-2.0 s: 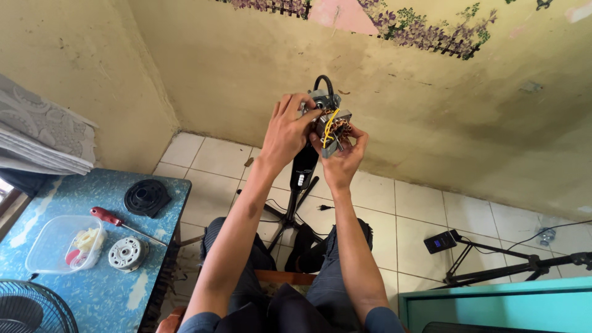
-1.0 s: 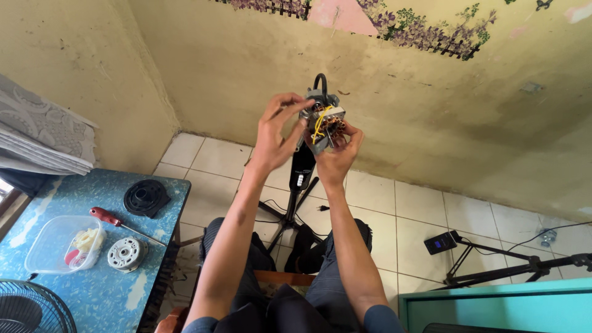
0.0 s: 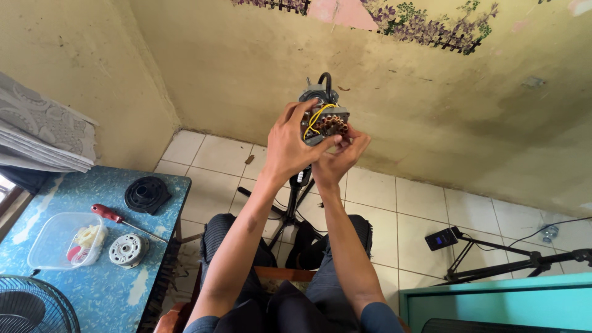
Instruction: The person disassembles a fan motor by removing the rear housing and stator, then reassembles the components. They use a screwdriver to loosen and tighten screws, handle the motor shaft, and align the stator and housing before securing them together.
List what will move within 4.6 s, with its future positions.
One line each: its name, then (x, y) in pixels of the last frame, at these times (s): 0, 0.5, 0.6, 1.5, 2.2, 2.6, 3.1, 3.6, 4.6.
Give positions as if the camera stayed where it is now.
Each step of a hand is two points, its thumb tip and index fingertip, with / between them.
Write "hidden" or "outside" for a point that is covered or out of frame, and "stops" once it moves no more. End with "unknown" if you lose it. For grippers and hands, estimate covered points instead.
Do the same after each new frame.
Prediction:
copper-wound stator with yellow wires: (326, 124) (345, 121) (348, 121) (374, 135) (358, 164) (344, 165) (320, 172) (293, 175) (299, 161)
thick black motor cable: (327, 75) (327, 75) (327, 75) (327, 75) (327, 75) (327, 75) (353, 126) (322, 78) (322, 78)
left hand: (337, 140)/(314, 102) (313, 116)/(305, 89) (316, 121)/(309, 90) (314, 114)/(310, 83) (344, 159)/(340, 157) (339, 163)/(334, 149) (315, 180)/(311, 153) (288, 185)/(284, 158) (290, 166)/(291, 136)
right hand: (322, 131)/(343, 129) (332, 131)/(354, 115) (336, 132)/(357, 116) (393, 136)/(367, 133) (378, 171)/(349, 160) (363, 171)/(336, 180) (342, 141)/(356, 118) (335, 146)/(334, 137) (329, 103)/(332, 92)

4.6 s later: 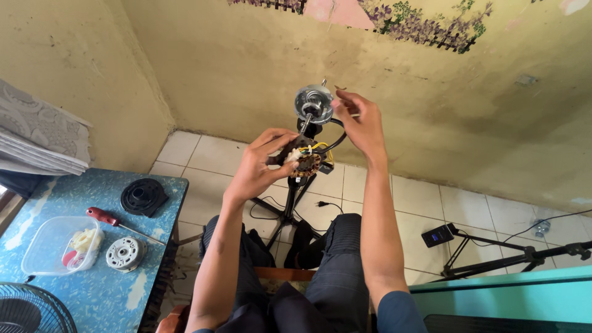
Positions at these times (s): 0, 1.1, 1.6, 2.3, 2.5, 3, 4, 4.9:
copper-wound stator with yellow wires: (303, 159) (329, 132) (334, 130) (322, 116) (321, 114) (323, 111) (318, 107) (298, 108)
silver motor housing with shaft: (314, 104) (321, 102) (319, 102) (314, 97) (314, 95) (314, 95) (329, 98) (313, 105)
left hand: (295, 165)/(296, 135) (299, 109)/(298, 93) (303, 105)/(305, 88) (297, 105)/(306, 87) (298, 105)/(305, 86) (314, 126)/(308, 88) (298, 105)/(304, 84) (296, 99)/(298, 86)
right hand: (332, 102)/(335, 90) (330, 143)/(336, 121) (335, 139)/(342, 115) (327, 124)/(335, 101) (327, 123)/(335, 100) (328, 120)/(337, 97) (311, 120)/(335, 104) (339, 122)/(343, 111)

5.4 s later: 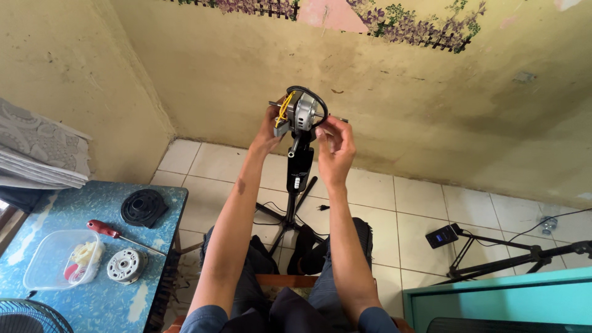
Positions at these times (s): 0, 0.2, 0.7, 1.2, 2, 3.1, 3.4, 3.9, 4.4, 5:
copper-wound stator with yellow wires: (288, 110) (286, 108) (292, 113) (297, 120) (292, 114) (289, 112) (290, 112) (293, 114) stops
thick black motor cable: (322, 102) (316, 103) (324, 98) (319, 93) (316, 97) (317, 108) (324, 114) (335, 117) (335, 112) (342, 120)
left hand: (290, 108)/(293, 93) (292, 116)/(287, 99) (288, 105)/(294, 98) (277, 115)/(286, 108) (301, 154)/(282, 120) (312, 126)/(284, 112) (312, 126)/(283, 111) (313, 126)/(283, 116) (313, 127)/(283, 118) (316, 130)/(284, 115)
right hand: (319, 129)/(328, 119) (315, 132)/(323, 124) (321, 122)/(326, 121) (319, 120)/(325, 110) (314, 125)/(316, 119) (315, 129)/(315, 127) (328, 127)/(335, 128) (337, 123)/(344, 119) (335, 121)/(344, 108) (343, 124)/(344, 118)

